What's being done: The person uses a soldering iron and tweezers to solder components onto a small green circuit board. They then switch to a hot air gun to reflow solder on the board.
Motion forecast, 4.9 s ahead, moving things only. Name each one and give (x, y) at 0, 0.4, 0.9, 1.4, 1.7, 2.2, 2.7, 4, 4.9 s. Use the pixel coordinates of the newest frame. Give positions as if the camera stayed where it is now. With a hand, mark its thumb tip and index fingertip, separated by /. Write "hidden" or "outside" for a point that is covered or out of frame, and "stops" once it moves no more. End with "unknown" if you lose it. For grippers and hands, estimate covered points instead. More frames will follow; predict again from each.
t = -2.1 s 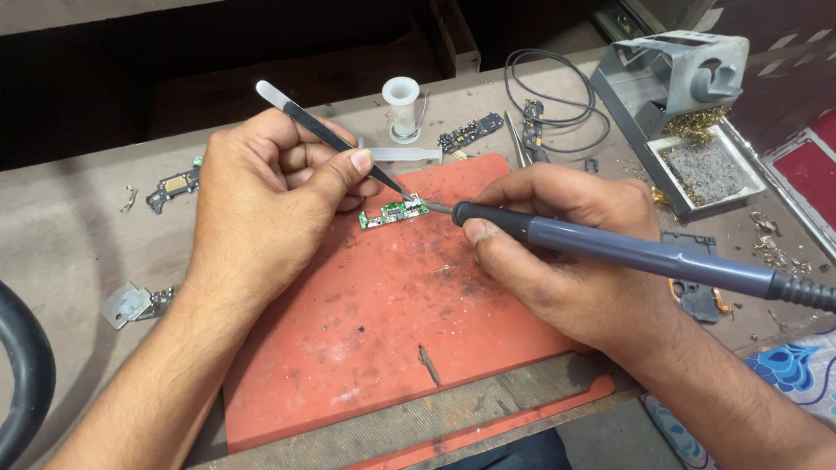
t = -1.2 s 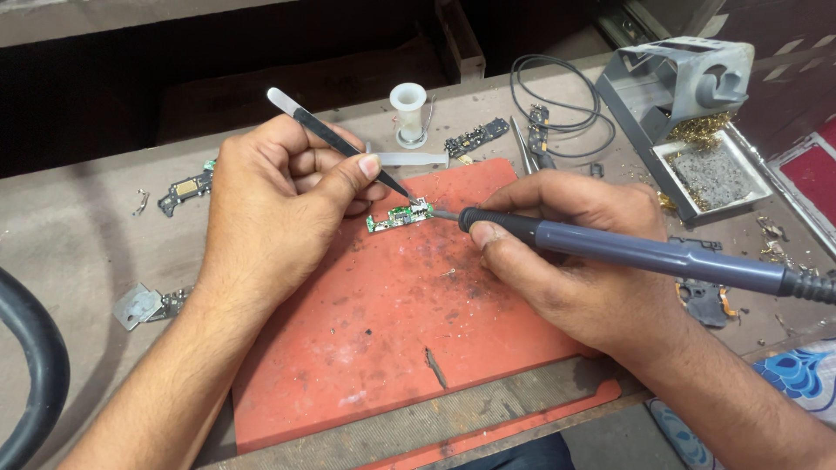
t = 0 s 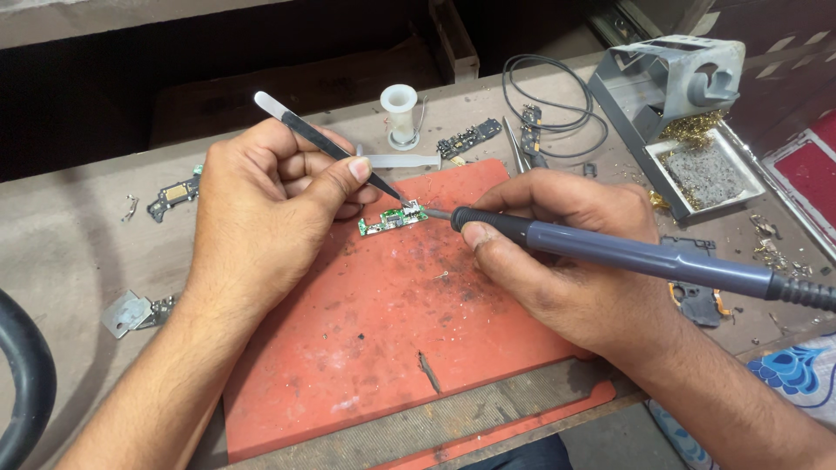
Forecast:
blue-grey soldering iron: (620, 252) (618, 254) (614, 249) (610, 252) (611, 252) (609, 256) (611, 247) (604, 250) (595, 252)
right hand: (474, 233)/(480, 219) (473, 235)/(478, 217) (472, 233)/(474, 215) (471, 236)/(473, 218) (470, 238)/(475, 219) (467, 240)/(470, 220) (467, 238)/(470, 220) (465, 239)/(466, 218) (458, 244)/(460, 223)

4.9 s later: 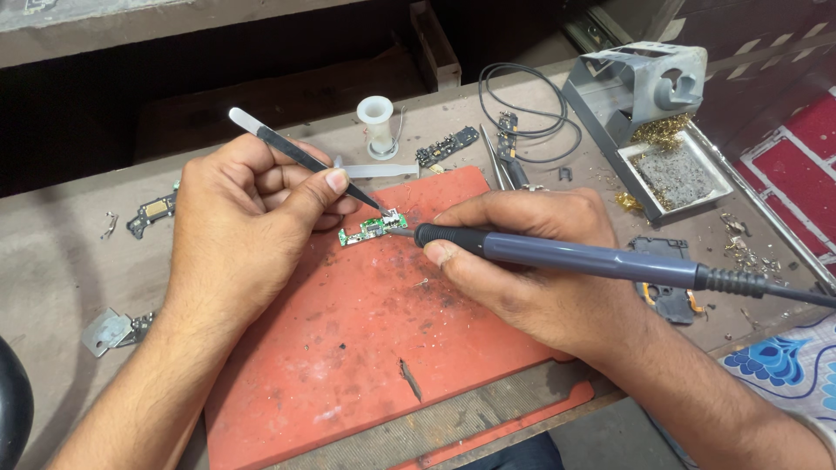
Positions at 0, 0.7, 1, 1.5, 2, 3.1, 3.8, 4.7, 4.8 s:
blue-grey soldering iron: (571, 256) (574, 257) (574, 256) (575, 258) (576, 257) (578, 259) (585, 258) stops

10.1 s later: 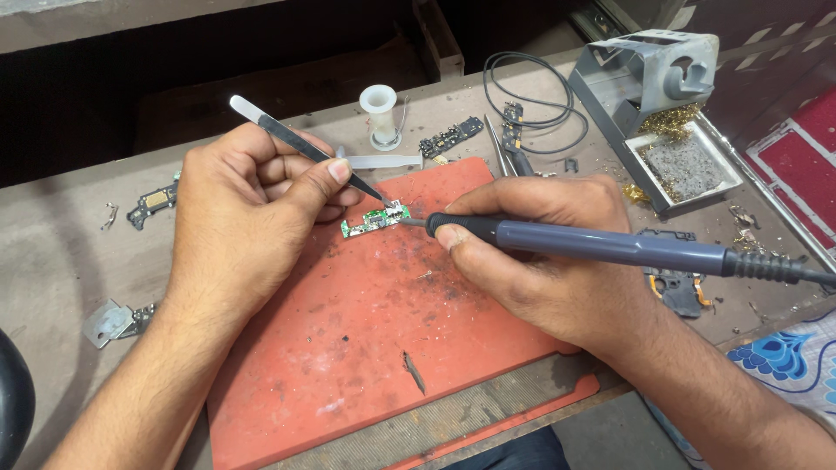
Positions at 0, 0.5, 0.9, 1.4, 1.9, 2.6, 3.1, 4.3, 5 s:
blue-grey soldering iron: (587, 244) (588, 243) (587, 242) (588, 242) (591, 241) (584, 242) (582, 243) (599, 250) (601, 228)

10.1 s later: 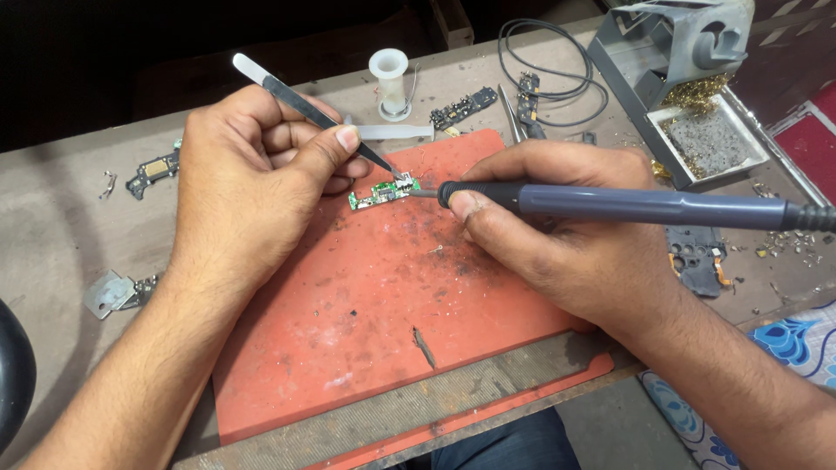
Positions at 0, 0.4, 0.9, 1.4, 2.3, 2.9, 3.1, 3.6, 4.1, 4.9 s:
blue-grey soldering iron: (620, 205) (624, 204) (618, 201) (611, 202) (608, 206) (604, 207) (602, 205) (601, 204) (613, 203) (611, 201)

